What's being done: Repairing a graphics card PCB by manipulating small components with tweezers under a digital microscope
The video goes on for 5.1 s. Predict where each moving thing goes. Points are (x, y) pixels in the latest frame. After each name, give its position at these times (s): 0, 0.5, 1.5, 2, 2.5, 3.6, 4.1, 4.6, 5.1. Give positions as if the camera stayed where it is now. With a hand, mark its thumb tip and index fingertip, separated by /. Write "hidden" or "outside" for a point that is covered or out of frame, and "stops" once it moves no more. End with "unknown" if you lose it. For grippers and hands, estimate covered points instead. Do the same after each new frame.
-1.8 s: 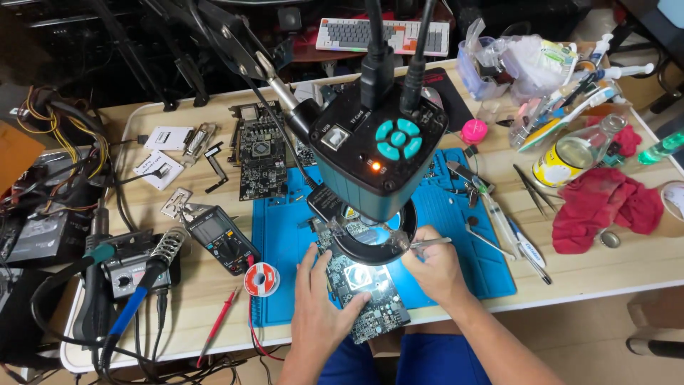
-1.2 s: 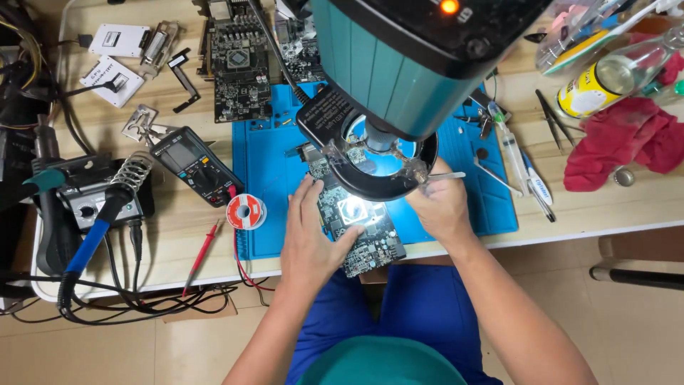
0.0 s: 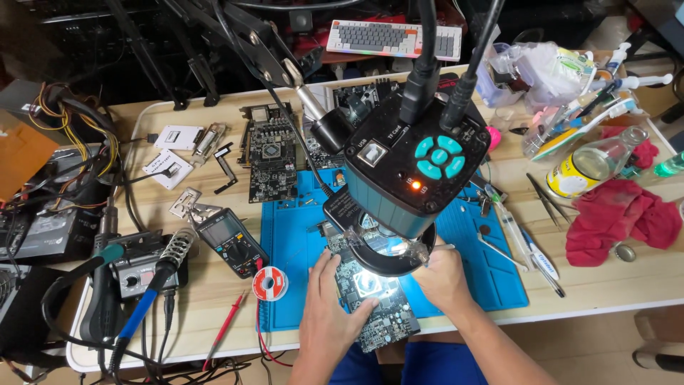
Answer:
right hand: (408, 256)/(405, 238) (408, 256)/(408, 234) (407, 255)/(410, 231) (409, 254)/(408, 263) (408, 253)/(402, 241) (406, 250)/(402, 231) stops

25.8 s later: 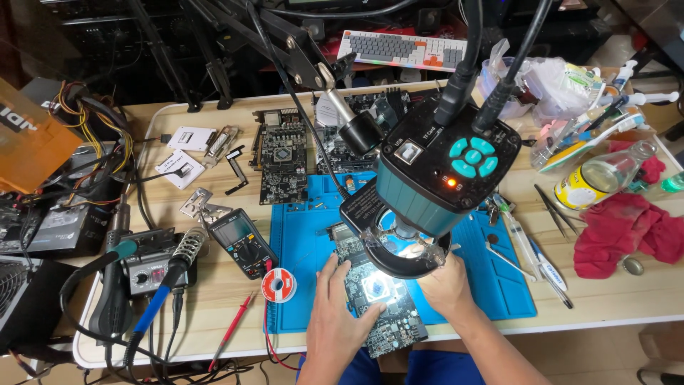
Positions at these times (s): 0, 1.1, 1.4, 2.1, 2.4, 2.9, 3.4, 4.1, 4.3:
slim silver metal tweezers: (450, 248) (452, 247) (454, 248) (455, 248) (455, 248) (456, 248) (457, 247) (459, 236) (474, 244)
left hand: (382, 306)/(347, 263) (382, 306)/(348, 263) (381, 305)/(349, 265) (379, 302)/(351, 266) (379, 302)/(351, 267) (378, 303)/(351, 268) (377, 302)/(352, 269) (355, 316)/(350, 295) (335, 361)/(331, 340)
right hand: (414, 261)/(408, 251) (418, 259)/(414, 248) (419, 256)/(413, 249) (418, 254)/(424, 234) (419, 255)/(420, 238) (418, 255)/(419, 238) (418, 254)/(422, 241) (454, 242)/(459, 220) (468, 244)/(469, 222)

